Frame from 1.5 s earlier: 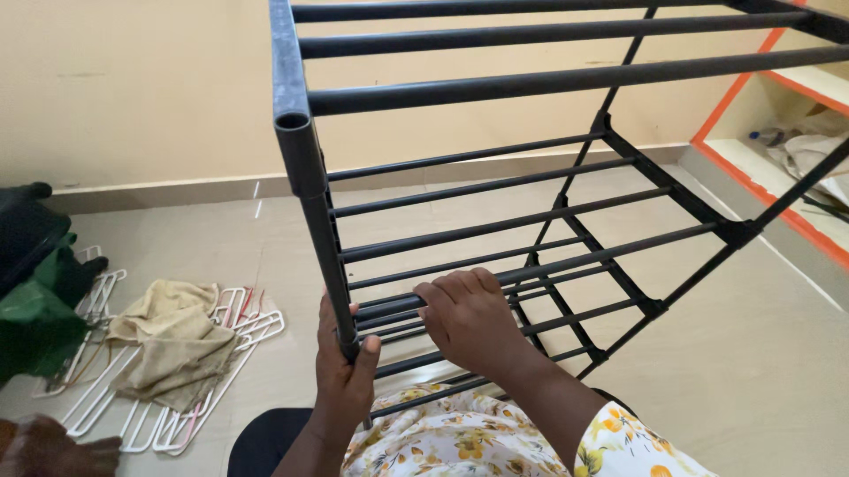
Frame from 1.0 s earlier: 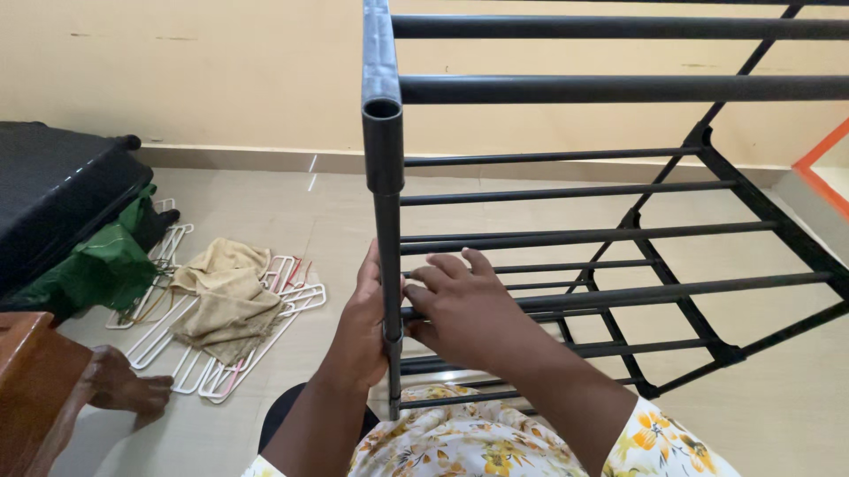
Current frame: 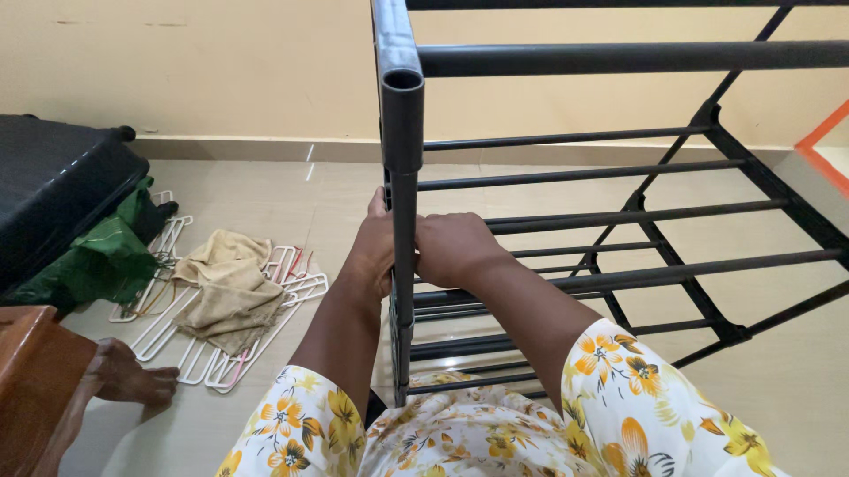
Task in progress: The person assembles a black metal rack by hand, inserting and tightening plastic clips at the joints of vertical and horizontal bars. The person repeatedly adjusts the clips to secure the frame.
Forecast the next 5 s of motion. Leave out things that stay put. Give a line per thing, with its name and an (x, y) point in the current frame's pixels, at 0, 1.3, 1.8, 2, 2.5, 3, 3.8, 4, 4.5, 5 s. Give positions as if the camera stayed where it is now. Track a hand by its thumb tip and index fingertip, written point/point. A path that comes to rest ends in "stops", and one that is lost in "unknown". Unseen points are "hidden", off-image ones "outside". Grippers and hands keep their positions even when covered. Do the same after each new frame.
black metal tiered rack: (590, 219) (592, 220) (592, 215) (593, 218) (585, 215) (584, 206) (585, 215) (592, 218) (598, 227) (611, 236)
left hand: (416, 210)/(380, 194) (411, 197)/(409, 189) (399, 252)/(409, 241) (398, 252)/(411, 241) (388, 249)/(405, 241) (386, 249)/(401, 246) (399, 255)/(399, 224) (407, 254)/(408, 220) (409, 240)/(406, 215) (426, 217)/(415, 198)
right hand: (417, 262)/(418, 245) (432, 324)/(422, 291) (411, 303)/(424, 293) (413, 308)/(425, 304) (412, 327)/(407, 285) (404, 300)/(407, 281) (446, 226)/(434, 223) (430, 258)/(419, 222) (416, 270)/(415, 259) (414, 282)/(423, 269)

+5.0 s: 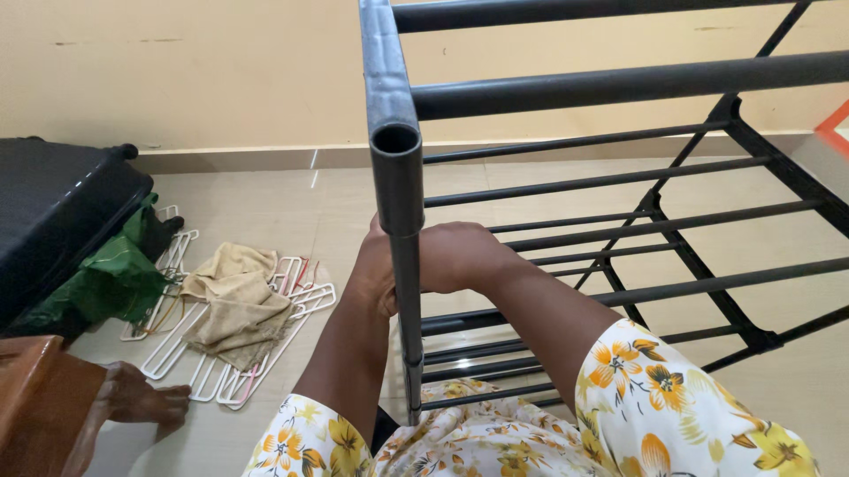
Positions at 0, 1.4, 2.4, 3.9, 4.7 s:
black metal tiered rack: (604, 233) (598, 240) (606, 251) (583, 218) (574, 217)
left hand: (418, 222)/(408, 203) (423, 214)/(417, 202) (404, 199)/(397, 188) (388, 286)/(380, 247) (375, 282)/(382, 246)
right hand: (408, 288)/(417, 274) (414, 245)/(418, 233) (394, 220)/(395, 213) (413, 314)/(411, 289) (408, 330)/(410, 296)

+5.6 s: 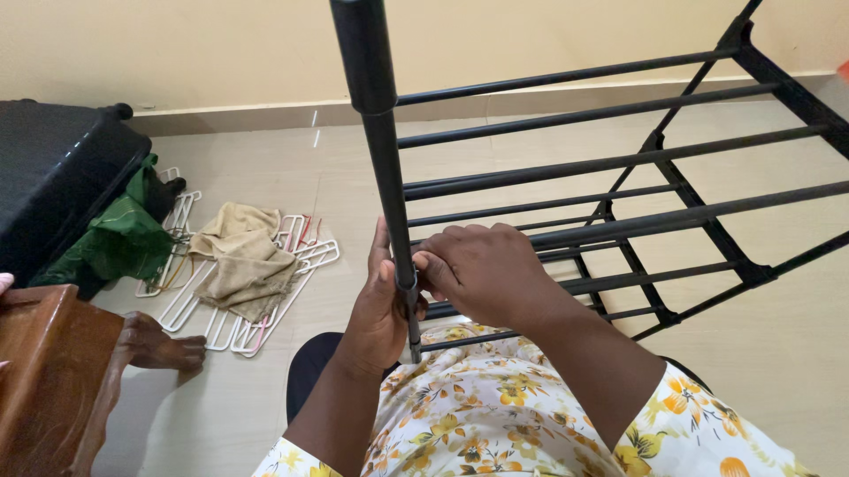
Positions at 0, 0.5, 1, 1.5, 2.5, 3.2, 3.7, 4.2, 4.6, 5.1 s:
left hand: (377, 264)/(390, 214) (369, 261)/(394, 210) (367, 264)/(393, 210) (362, 265)/(397, 217) (367, 268)/(386, 219) (367, 269)/(379, 220) (408, 288)/(398, 233) (396, 289)/(393, 231) stops
right hand: (416, 255)/(424, 265) (408, 250)/(430, 276) (410, 265)/(417, 265) (413, 273)/(414, 264) (410, 270)/(410, 259) (433, 262)/(420, 242) (421, 260)/(409, 244) (430, 268)/(411, 255) stops

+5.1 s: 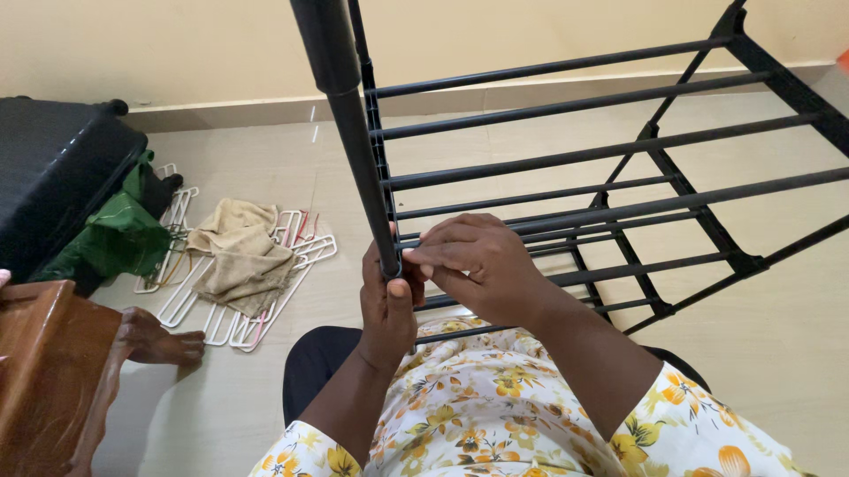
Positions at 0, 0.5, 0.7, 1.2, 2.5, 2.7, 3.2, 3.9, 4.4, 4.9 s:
left hand: (395, 288)/(392, 229) (394, 289)/(390, 229) (395, 287)/(393, 229) (397, 287)/(394, 230) (433, 284)/(379, 211) (433, 282)/(374, 215) (435, 278)/(373, 219) (429, 277)/(373, 218) (427, 276)/(370, 217) (406, 307)/(344, 272)
right hand: (428, 271)/(406, 255) (427, 270)/(403, 251) (429, 267)/(404, 247) (431, 270)/(404, 252) (446, 274)/(446, 221) (448, 275)/(446, 221) (446, 270)/(451, 222) (448, 260)/(454, 225) (469, 258)/(462, 250) (474, 325)/(471, 329)

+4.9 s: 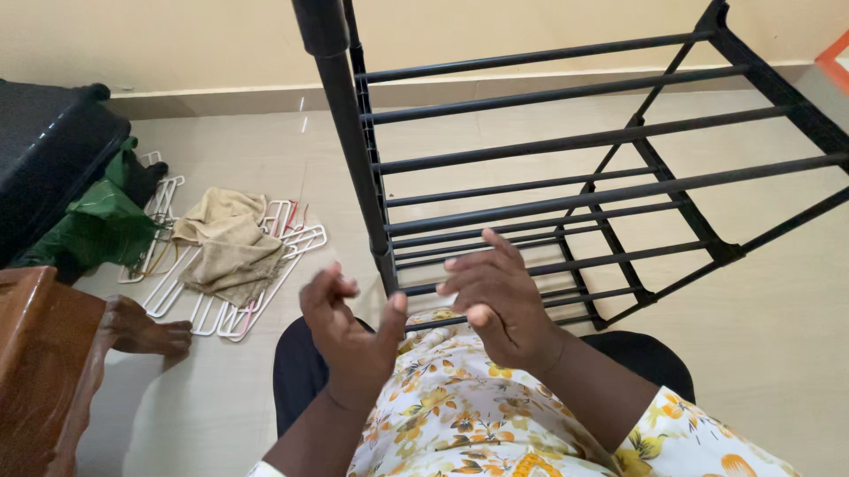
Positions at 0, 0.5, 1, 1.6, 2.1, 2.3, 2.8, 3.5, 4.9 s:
black metal tiered rack: (577, 140) (577, 140) (577, 140) (577, 140) (571, 146) (572, 146) (584, 152) (580, 138) (591, 160)
left hand: (399, 293)/(337, 257) (431, 306)/(414, 262) (435, 295)/(416, 281) (344, 251)/(334, 232) (381, 247)/(405, 234) (388, 246)/(404, 236) (399, 238)/(409, 231) (393, 262)/(397, 212) (416, 125)/(407, 113)
right hand: (467, 307)/(464, 313) (478, 427)/(486, 389) (481, 417)/(489, 389) (436, 267)/(439, 254) (411, 252)/(419, 243) (412, 255)/(420, 244) (414, 252)/(404, 221) (411, 242)/(426, 235) (427, 255)/(429, 203)

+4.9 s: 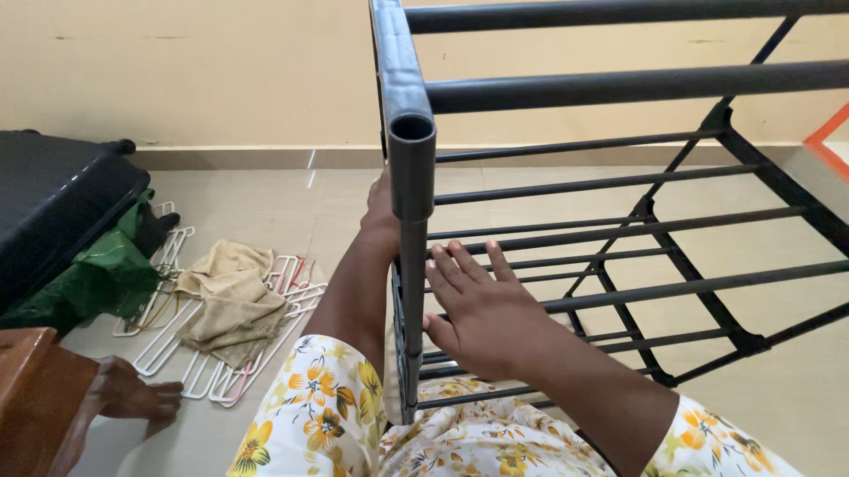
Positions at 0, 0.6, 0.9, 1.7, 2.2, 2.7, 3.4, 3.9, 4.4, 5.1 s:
left hand: (422, 185)/(414, 173) (401, 166)/(403, 160) (401, 161)/(421, 164) (392, 175)/(405, 171) (382, 177)/(407, 177) (382, 169)/(410, 175) (406, 186)/(408, 184) (402, 203)/(389, 190) (396, 199)/(391, 186) (401, 201)/(395, 185)
right hand: (430, 322)/(433, 266) (420, 272)/(415, 270) (420, 270)/(430, 267) (439, 287)/(424, 247) (423, 282)/(430, 271) (418, 289)/(419, 260) (415, 275)/(422, 275) (432, 282)/(433, 274) (445, 290)/(435, 282) (427, 288)/(428, 276)

